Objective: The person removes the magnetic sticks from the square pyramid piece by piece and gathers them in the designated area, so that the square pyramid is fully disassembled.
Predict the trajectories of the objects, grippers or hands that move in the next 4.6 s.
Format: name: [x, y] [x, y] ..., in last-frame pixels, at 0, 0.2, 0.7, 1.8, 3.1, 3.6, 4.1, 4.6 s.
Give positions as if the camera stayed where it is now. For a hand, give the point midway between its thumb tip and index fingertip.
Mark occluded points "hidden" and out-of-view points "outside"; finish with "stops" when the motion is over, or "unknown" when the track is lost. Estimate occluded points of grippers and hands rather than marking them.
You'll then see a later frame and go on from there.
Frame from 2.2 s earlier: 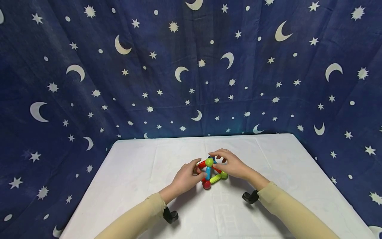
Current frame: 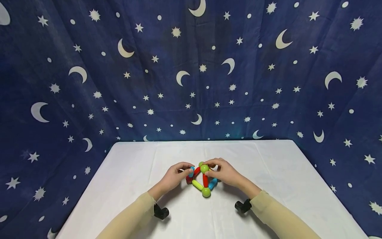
red magnetic stick: hidden hidden hidden [211, 167] hidden hidden [209, 175] hidden
blue magnetic stick: [192, 172] [189, 171] [191, 166] [199, 155] [197, 157] [200, 157] [212, 158] [213, 159]
red magnetic stick: [205, 181] [205, 181] [203, 181] [194, 168] [183, 169] [183, 168] [191, 158] [192, 158]
left hand: [194, 170] [190, 170] [192, 173] [200, 170] [185, 168] [185, 175] [189, 167] [190, 165]

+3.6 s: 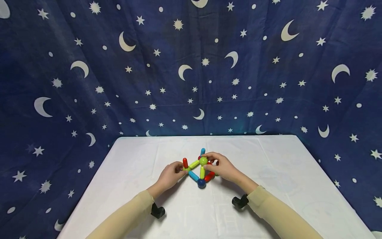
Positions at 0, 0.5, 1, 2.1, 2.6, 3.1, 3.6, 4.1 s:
green magnetic ball: [204, 161] [206, 162] [205, 167] [205, 165] [209, 163] [214, 162] [228, 165] [230, 169]
red magnetic stick: hidden [211, 170] hidden [211, 174] [213, 173] [215, 172] [222, 173] [221, 173]
blue magnetic stick: [202, 152] [214, 153] [215, 155] [215, 154] [215, 154] [215, 154] stops
red magnetic stick: [185, 163] [193, 153] stops
lime green magnetic stick: [202, 173] [200, 171] [200, 173] [199, 168] [191, 170] [189, 172] [191, 173] [187, 169]
left hand: [187, 170] [191, 162] [192, 160] [202, 168] [192, 168] [191, 169] [222, 173] [228, 172]
right hand: [203, 162] [207, 163] [207, 168] [205, 165] [210, 164] [215, 164] [229, 166] [231, 170]

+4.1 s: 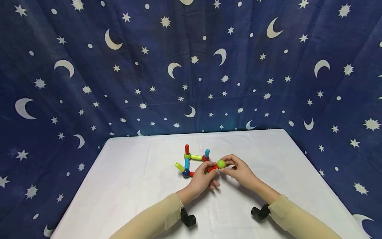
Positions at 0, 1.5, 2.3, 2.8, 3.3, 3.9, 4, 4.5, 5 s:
magnetic stick and ball frame: [196, 165] [189, 160] stops
green magnetic ball: [221, 164] [229, 145] [228, 140] stops
red magnetic stick: [213, 169] [204, 165] [203, 166] [205, 164] [206, 163] stops
blue magnetic stick: [207, 153] [201, 149] stops
red magnetic stick: [187, 149] [183, 143] stops
lime green magnetic stick: [180, 167] [173, 158] [173, 158] [174, 159] stops
left hand: [220, 168] [208, 167] [200, 171] [202, 171] [204, 169] stops
right hand: [222, 165] [230, 146] [231, 141] [234, 141] [222, 155] [210, 161] stops

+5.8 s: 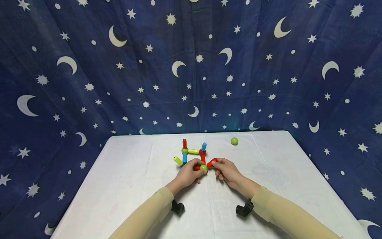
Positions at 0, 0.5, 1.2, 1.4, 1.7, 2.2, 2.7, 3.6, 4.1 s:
magnetic stick and ball frame: [194, 159] [194, 160] [194, 160] [194, 160] [194, 160] [196, 164] [191, 167] [187, 163] [187, 162]
red magnetic stick: [212, 163] [219, 162] [237, 159] stops
blue magnetic stick: [204, 147] [204, 146] [204, 147] [204, 147] [204, 147] [209, 156] [205, 161] stops
red magnetic stick: [184, 144] [185, 144] [185, 144] [184, 144] [185, 144] [192, 146] [193, 148] [197, 148] [197, 147]
lime green magnetic stick: [178, 161] [178, 161] [178, 161] [178, 161] [178, 161] [178, 160] [175, 157] [178, 146] [178, 146]
left hand: [208, 170] [207, 170] [208, 170] [208, 170] [207, 170] [205, 178] [194, 183] [200, 170] [200, 169]
right hand: [213, 163] [221, 161] [238, 158] [238, 158] [240, 156] [215, 156] [205, 163] stops

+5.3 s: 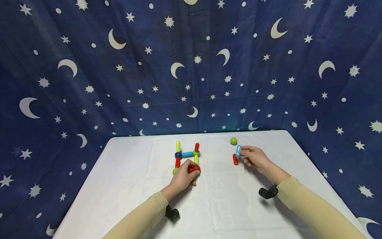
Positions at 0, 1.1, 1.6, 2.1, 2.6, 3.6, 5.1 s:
blue magnetic stick: [238, 151] [244, 159] stops
red magnetic stick: [197, 147] [197, 147] [198, 147] [200, 150] [206, 159] [206, 161] [227, 151]
lime green magnetic stick: [178, 146] [178, 147] [178, 146] [182, 147] [190, 149] [200, 147] [201, 146]
left hand: [199, 170] [200, 170] [200, 171] [200, 174] [198, 180] [199, 168] [202, 168]
right hand: [241, 150] [245, 158] [246, 158] [244, 149] [207, 160] [207, 160] [229, 150]

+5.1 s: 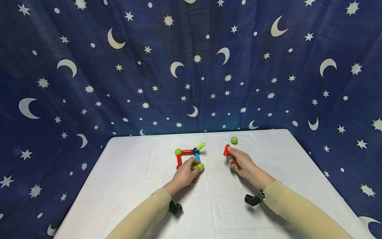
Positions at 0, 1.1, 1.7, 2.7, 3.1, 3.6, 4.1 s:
magnetic stick and ball frame: [189, 159] [188, 160] [189, 160] [194, 165] [194, 167] [192, 165] [191, 164]
red magnetic stick: [227, 150] [251, 158] stops
lime green magnetic stick: [201, 146] [201, 146] [201, 146] [209, 155] [211, 161] [210, 165] [206, 166]
left hand: [202, 168] [202, 168] [202, 168] [205, 177] [202, 182] [191, 179] [201, 173]
right hand: [229, 150] [254, 157] [254, 157] [218, 158] [211, 162] [210, 167] [208, 166]

